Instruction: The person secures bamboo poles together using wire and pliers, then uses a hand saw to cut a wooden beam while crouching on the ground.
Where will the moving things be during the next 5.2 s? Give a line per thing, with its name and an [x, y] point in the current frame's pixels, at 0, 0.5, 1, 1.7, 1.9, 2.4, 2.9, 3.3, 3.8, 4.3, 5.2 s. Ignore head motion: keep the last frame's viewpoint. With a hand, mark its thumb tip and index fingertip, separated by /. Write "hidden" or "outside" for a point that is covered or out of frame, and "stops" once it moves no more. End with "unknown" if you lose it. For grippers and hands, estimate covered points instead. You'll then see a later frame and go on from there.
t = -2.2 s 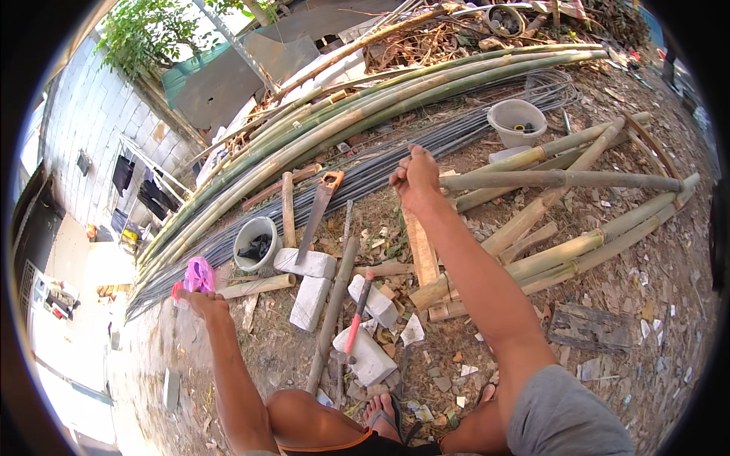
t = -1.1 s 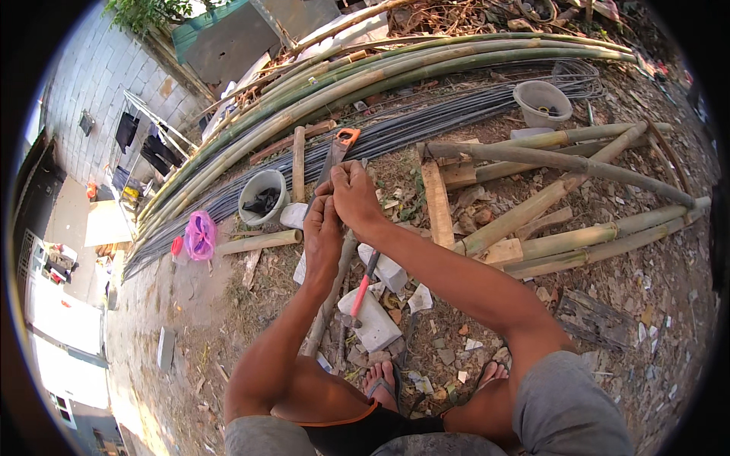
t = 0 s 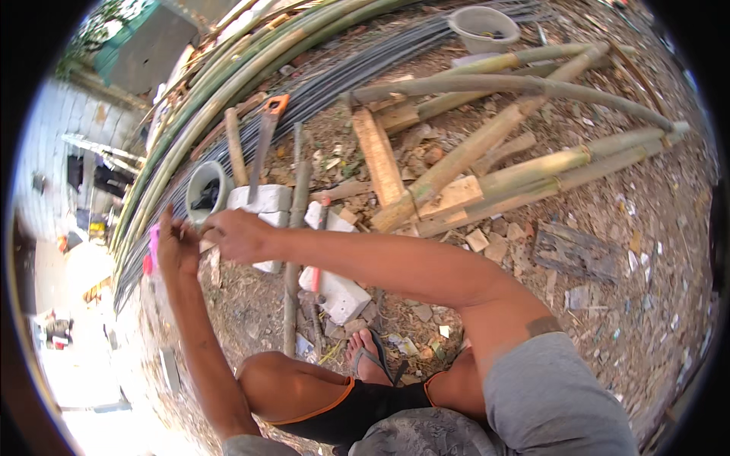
thin tie wire: hidden [227, 209] [219, 212] [231, 208] [242, 178] [236, 179] [223, 194] [230, 184] [229, 191] [238, 173] [231, 196]
left hand: [166, 210]/[173, 202] [185, 198]/[194, 192] [188, 202]/[195, 197] [205, 196]/[214, 190] [235, 191]/[248, 188] [220, 192]/[232, 186] [208, 187]/[219, 189] [229, 187]/[240, 192] [215, 186]/[222, 187] [234, 182]/[247, 174] [234, 196]/[243, 187]
right hand: [210, 234]/[210, 232] [245, 216]/[245, 221] [234, 211]/[235, 216] [236, 209]/[242, 210] [245, 163]/[254, 166] [245, 163]/[246, 171] [231, 200]/[235, 199] [231, 181]/[234, 181] [235, 186]/[246, 184] [239, 156]/[243, 164] [231, 195]/[241, 192]

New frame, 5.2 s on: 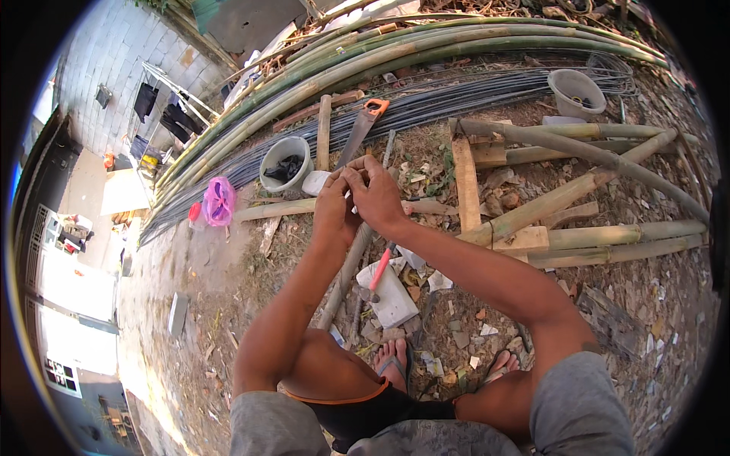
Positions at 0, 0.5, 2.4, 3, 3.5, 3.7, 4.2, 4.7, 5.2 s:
thin tie wire: [344, 170] hidden [400, 161] [456, 149] [526, 199] [528, 205] [535, 207] [531, 195] [526, 216]
bamboo and wood frame: [559, 197] [559, 197] [559, 197] [559, 197] [559, 197] [563, 208] stops
left hand: [347, 171]/[356, 167] [310, 167]/[327, 161] [258, 134]/[262, 134] [380, 88]/[381, 90] [453, 240]/[457, 241] [480, 240]/[478, 242] [488, 251]/[482, 251] [490, 262]/[483, 260] [493, 270]/[485, 267]
right hand: [348, 169]/[355, 170] [323, 165]/[324, 187] [413, 179]/[411, 177] [486, 175]/[480, 166] [585, 171]/[579, 167] [572, 177]/[567, 173] [579, 176]/[573, 174] [551, 164]/[543, 163] [529, 209]/[524, 213]

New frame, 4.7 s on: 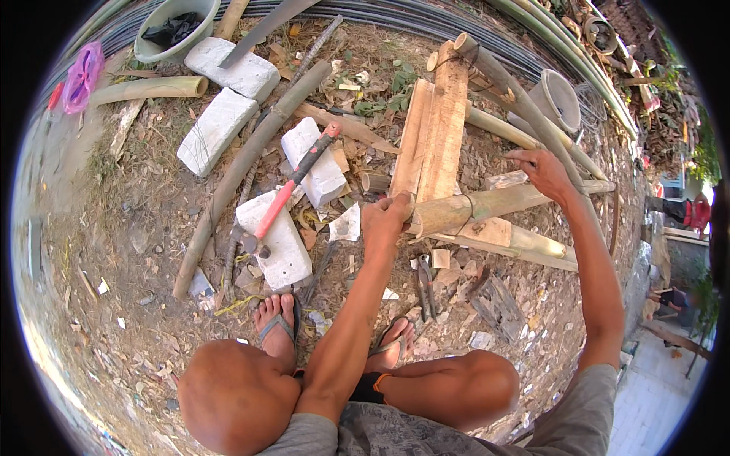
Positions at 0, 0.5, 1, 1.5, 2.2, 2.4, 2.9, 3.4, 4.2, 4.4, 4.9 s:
thin tie wire: [479, 171] [462, 187] hidden hidden [425, 213] [426, 212] [437, 217] [447, 213] [438, 208] [435, 209] [436, 219]
bamboo and wood frame: [508, 199] [504, 198] [492, 204] [485, 210] [497, 208] [508, 208] stops
left hand: [397, 216]/[388, 210] [397, 224]/[387, 216] [388, 231]/[379, 222] [388, 233]/[379, 223] [385, 241]/[386, 235] [383, 241]/[385, 241] [395, 231]/[397, 236] [390, 236]/[399, 237] [388, 250]/[394, 254] [381, 250]/[386, 252] [419, 238]/[423, 233]
right hand: [523, 159]/[513, 150] [477, 188]/[465, 186] [446, 206]/[442, 204] [435, 214]/[432, 210] [460, 190]/[459, 186] [466, 200]/[467, 201] [460, 224]/[456, 218] [454, 249]/[456, 231] [445, 233]/[443, 216] [443, 241]/[439, 227] [432, 264]/[435, 235]

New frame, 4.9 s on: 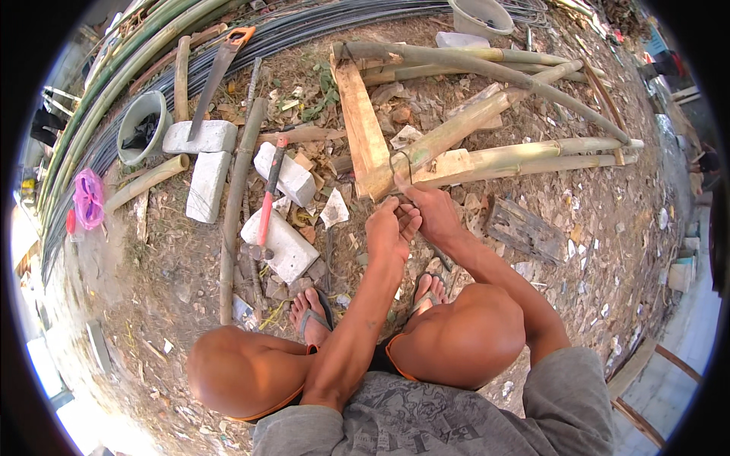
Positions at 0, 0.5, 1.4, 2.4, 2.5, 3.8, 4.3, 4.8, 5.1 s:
long dark pliers: [441, 258] hidden hidden hidden hidden [450, 236] [452, 207] [444, 201] [438, 199]
left hand: [395, 192]/[396, 186] [400, 199]/[402, 196] [385, 211]/[393, 174] [393, 197]/[393, 170] [395, 196]/[395, 170] [390, 196]/[390, 177] [396, 198]/[397, 181] [397, 201]/[398, 186] [397, 193]/[394, 181]
right hand: [409, 207]/[398, 180] [404, 203]/[397, 177] [395, 186]/[404, 186] [399, 198]/[404, 204] [399, 199]/[404, 202] [468, 264]/[465, 247] [485, 246]/[476, 204] [483, 237]/[467, 192] [482, 234]/[468, 191]

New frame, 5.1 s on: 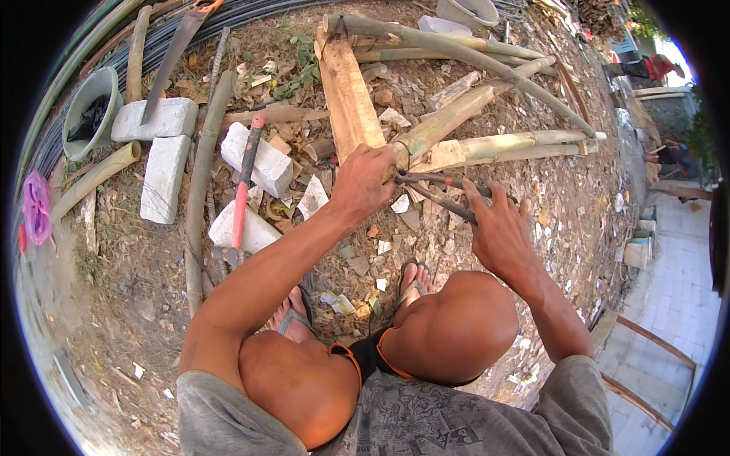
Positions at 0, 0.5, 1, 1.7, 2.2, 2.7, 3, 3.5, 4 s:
long dark pliers: [443, 190] [440, 190] [444, 204] [434, 204] [427, 202] [417, 209] [431, 218] [423, 210] [430, 224]
left hand: [392, 181]/[389, 169] [394, 185]/[389, 174] [395, 185]/[390, 171] [393, 187]/[393, 169] [388, 175]/[381, 158] stops
right hand: [486, 225]/[473, 183] [492, 209]/[480, 182] [463, 217]/[467, 226] [452, 235]/[451, 231] [442, 223]/[451, 223] [428, 240]/[432, 242] [448, 252]/[432, 247] [436, 239]/[427, 254] [441, 232]/[416, 247]

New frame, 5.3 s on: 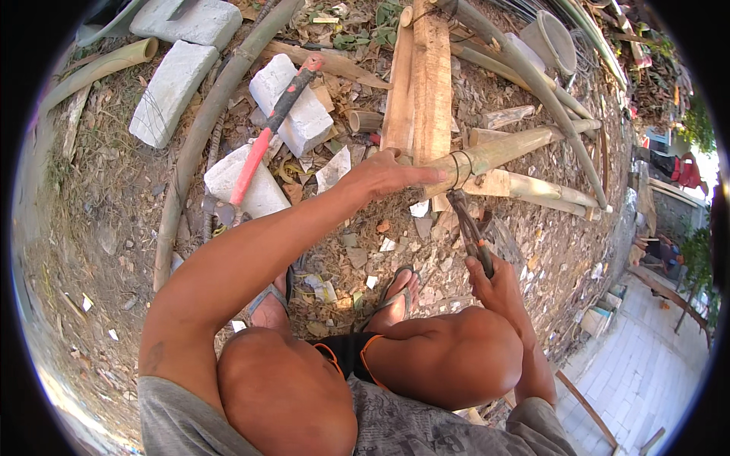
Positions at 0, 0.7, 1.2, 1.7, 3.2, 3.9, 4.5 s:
long dark pliers: [470, 231] [472, 227] [446, 229] [443, 242] [441, 227] [429, 242] [433, 239]
left hand: [437, 171]/[404, 184] [408, 168]/[389, 157] [394, 161]/[383, 155] [383, 156]/[379, 157] stops
right hand: [472, 258]/[474, 271] [481, 266]/[508, 240] [448, 263]/[447, 271] [438, 279]/[423, 270] [441, 262]/[457, 255] [425, 282]/[414, 257] [431, 275]/[411, 261]

